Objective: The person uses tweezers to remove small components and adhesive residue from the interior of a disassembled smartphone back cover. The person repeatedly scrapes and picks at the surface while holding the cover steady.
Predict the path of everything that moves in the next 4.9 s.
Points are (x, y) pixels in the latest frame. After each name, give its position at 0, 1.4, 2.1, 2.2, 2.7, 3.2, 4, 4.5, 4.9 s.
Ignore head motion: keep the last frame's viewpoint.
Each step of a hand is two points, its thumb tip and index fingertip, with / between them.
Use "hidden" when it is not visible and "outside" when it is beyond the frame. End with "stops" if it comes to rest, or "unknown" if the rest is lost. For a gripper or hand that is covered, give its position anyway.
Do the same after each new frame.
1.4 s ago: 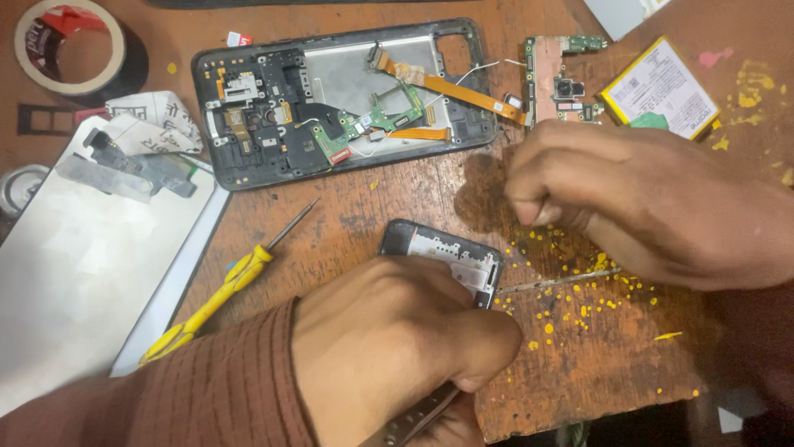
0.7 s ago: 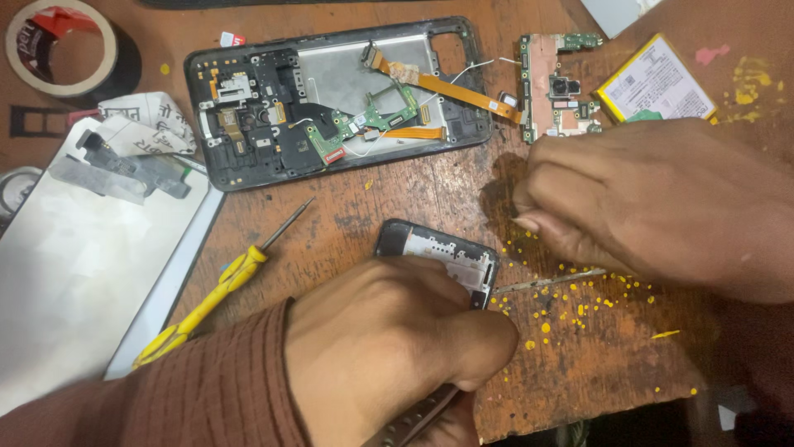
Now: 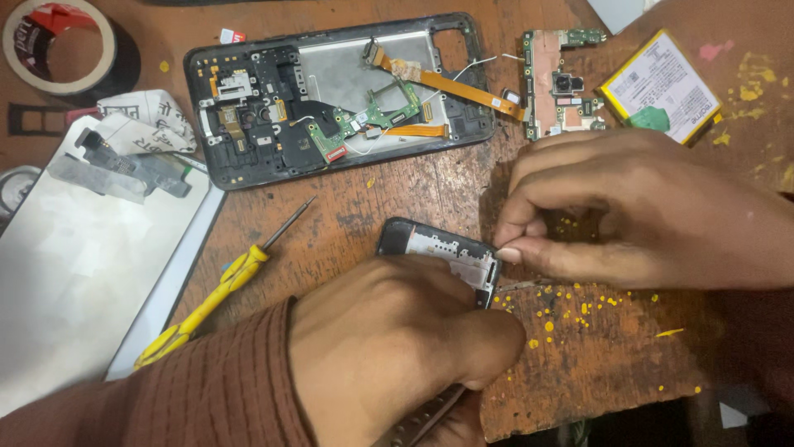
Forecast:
metal tweezers: (424, 415) (451, 363) (441, 377) (444, 376) (441, 379) (442, 383) (436, 393) (424, 428) (416, 430)
left hand: (457, 418)/(428, 387) (478, 356)/(474, 327) (479, 342)/(473, 312) (482, 352)/(476, 325) (477, 353)/(475, 324) (471, 370)/(464, 334) (475, 370)/(468, 333) (485, 334)/(480, 309) (487, 348)/(484, 315)
right hand: (523, 269)/(517, 245) (530, 284)/(513, 250) (530, 281)/(514, 248) stops

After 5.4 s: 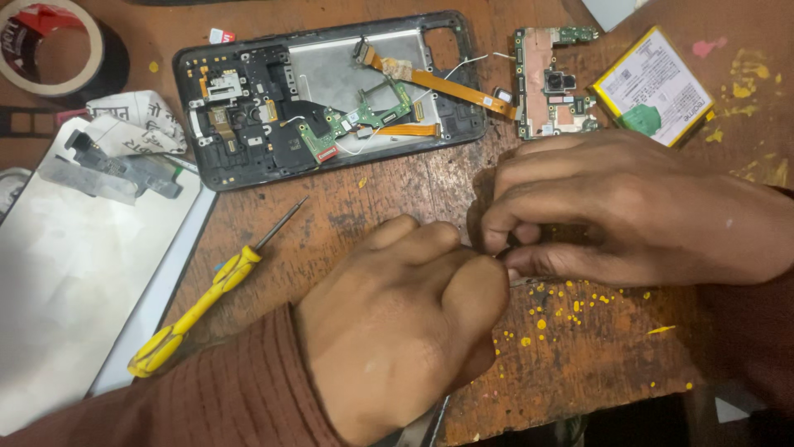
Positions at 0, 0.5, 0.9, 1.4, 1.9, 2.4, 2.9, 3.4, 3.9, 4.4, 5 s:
metal tweezers: (416, 430) (425, 434) (417, 430) (419, 426) (445, 383) (443, 396) (442, 409) (441, 423) stops
left hand: (486, 343)/(482, 304) (478, 335)/(483, 303) (486, 359)/(478, 314) (475, 361)/(471, 314) (460, 365)/(460, 338) (467, 401)/(457, 364) (470, 402)/(469, 363) (454, 396)/(471, 358) (451, 401)/(461, 361) (452, 399)/(473, 352) (452, 405)/(451, 370)
right hand: (533, 273)/(505, 248) (539, 270)/(503, 247) (525, 274)/(504, 248) (543, 268)/(509, 244) (538, 275)/(527, 245) (536, 283)/(521, 242) (523, 282)/(512, 247) (514, 287)/(516, 247) (527, 267)/(533, 240) (519, 262)/(510, 230) (509, 255)/(515, 237)

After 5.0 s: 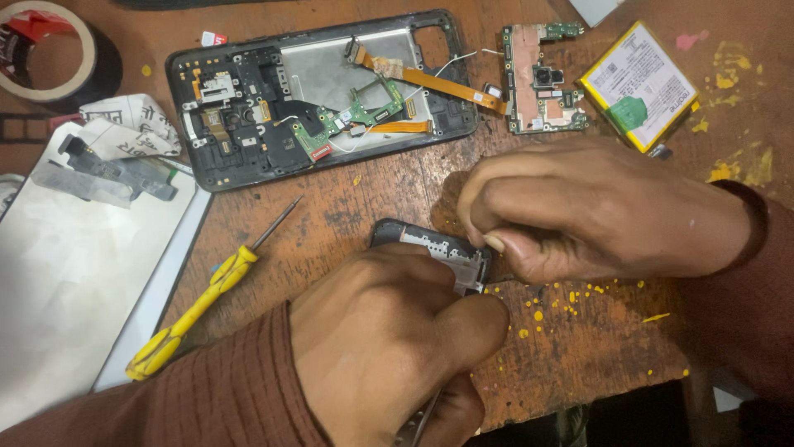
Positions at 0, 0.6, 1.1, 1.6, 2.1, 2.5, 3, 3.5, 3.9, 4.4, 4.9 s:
metal tweezers: (424, 415) (422, 414) (420, 414) (438, 356) (443, 351) (439, 359) (439, 358) (440, 353) stops
left hand: (442, 399)/(440, 364) (436, 388)/(442, 359) (440, 405)/(439, 362) (460, 333)/(461, 301) (462, 319)/(456, 294) (458, 339)/(462, 299) (472, 327)/(467, 294) (467, 329)/(460, 297) (470, 327)/(467, 293) (474, 316)/(470, 287) (470, 320)/(468, 289)
right hand: (496, 251)/(502, 232) (516, 244)/(527, 229) (535, 196)/(541, 174) (518, 286)/(466, 228) (512, 270)/(461, 233) (530, 261)/(492, 257) (527, 285)/(473, 247) (523, 279)/(470, 240) (525, 277)/(467, 239) (530, 276)/(469, 240) (520, 277)/(465, 236)

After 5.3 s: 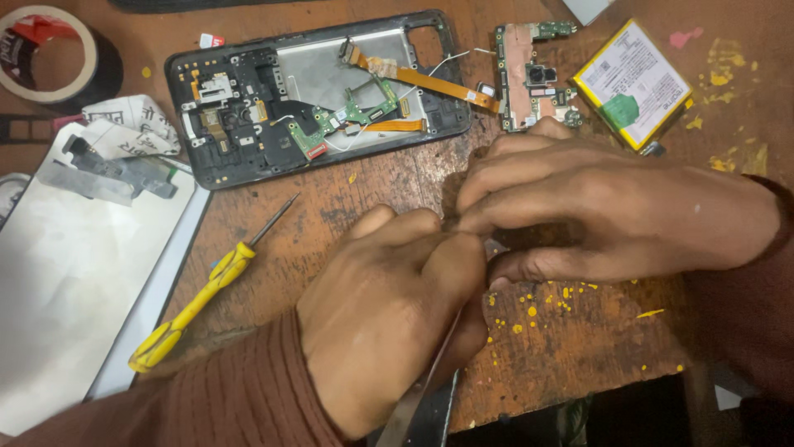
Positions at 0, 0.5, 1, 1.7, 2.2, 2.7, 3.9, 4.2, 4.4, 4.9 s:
black phone back cover: (433, 410) (433, 410) (433, 410) (433, 410) (433, 410) (433, 410) (385, 318) (354, 314) (357, 280) (357, 280)
metal tweezers: (438, 348) (437, 383) (429, 376) (429, 389) (440, 363) (438, 372) (340, 420) outside outside (434, 377)
yellow screwdriver: (213, 282) (213, 282) (213, 282) (213, 282) (213, 282) (213, 282) (213, 282) (183, 293) (194, 273) (194, 273)
left hand: (473, 318)/(464, 290) (483, 312)/(475, 277) (476, 314)/(471, 279) (474, 305)/(468, 280) (473, 300)/(463, 273) (470, 300)/(463, 275) outside/(382, 379) outside/(356, 376) outside/(398, 362) (463, 371)/(452, 354)
right hand: (526, 274)/(467, 236) (517, 276)/(471, 238) (521, 276)/(465, 237) (515, 277)/(471, 240) (496, 284)/(469, 245) (501, 280)/(478, 241) (502, 270)/(488, 243) (509, 303)/(509, 268) (535, 325)/(461, 227) (521, 323)/(438, 198)

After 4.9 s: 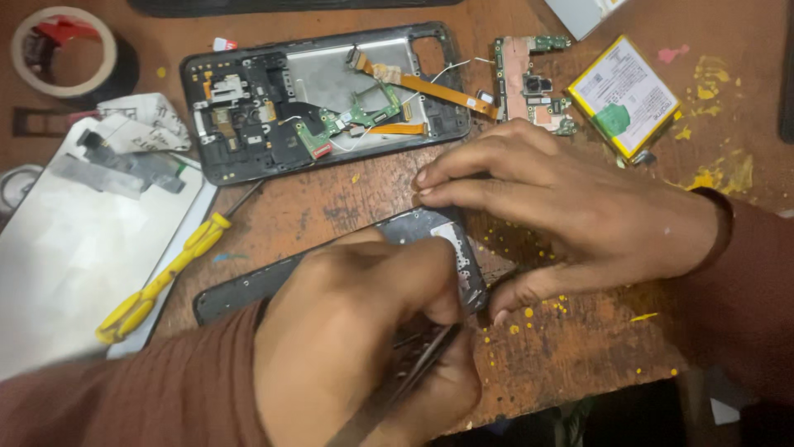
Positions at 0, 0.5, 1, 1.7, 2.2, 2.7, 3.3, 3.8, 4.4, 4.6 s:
metal tweezers: (416, 370) (410, 362) (419, 372) (425, 378) (424, 379) (426, 377) (427, 375) (427, 374) (427, 386) (428, 385)
left hand: (446, 366)/(435, 348) (447, 337)/(432, 328) (457, 342)/(449, 336) (457, 344)/(453, 335) (454, 344)/(448, 342) (448, 355)/(446, 346) (450, 358)/(448, 345) (449, 343)/(448, 332) (450, 353)/(447, 337) (438, 363)/(442, 348)
right hand: (511, 325)/(434, 196) (505, 276)/(424, 199) (494, 271)/(428, 203) (489, 272)/(429, 203) (487, 270)/(427, 201) (488, 271)/(431, 196) (490, 275)/(431, 198) (488, 272)/(428, 201) (493, 253)/(433, 205) (500, 251)/(431, 206)

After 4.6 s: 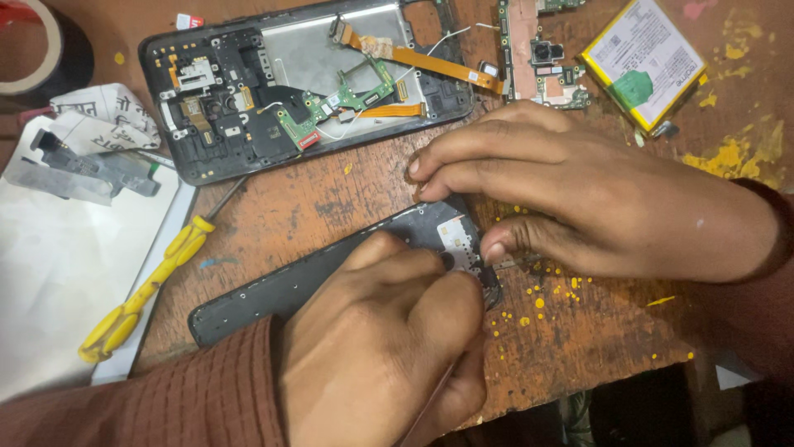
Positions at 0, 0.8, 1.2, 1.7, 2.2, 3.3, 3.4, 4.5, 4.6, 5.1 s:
left hand: (444, 365)/(448, 352) (448, 353)/(456, 343) (447, 351)/(452, 346) (443, 358)/(443, 345) (449, 354)/(449, 330) (464, 342)/(465, 316) (456, 345)/(459, 324) (453, 368)/(454, 346) (452, 354)/(453, 334) (450, 360)/(457, 342)
right hand: (504, 241)/(427, 197) (504, 238)/(424, 192) (495, 238)/(422, 191) (505, 231)/(425, 186) (518, 223)/(425, 186) (494, 234)/(423, 187) (502, 230)/(424, 180) (507, 228)/(424, 188) (504, 231)/(428, 183) (496, 235)/(421, 188)

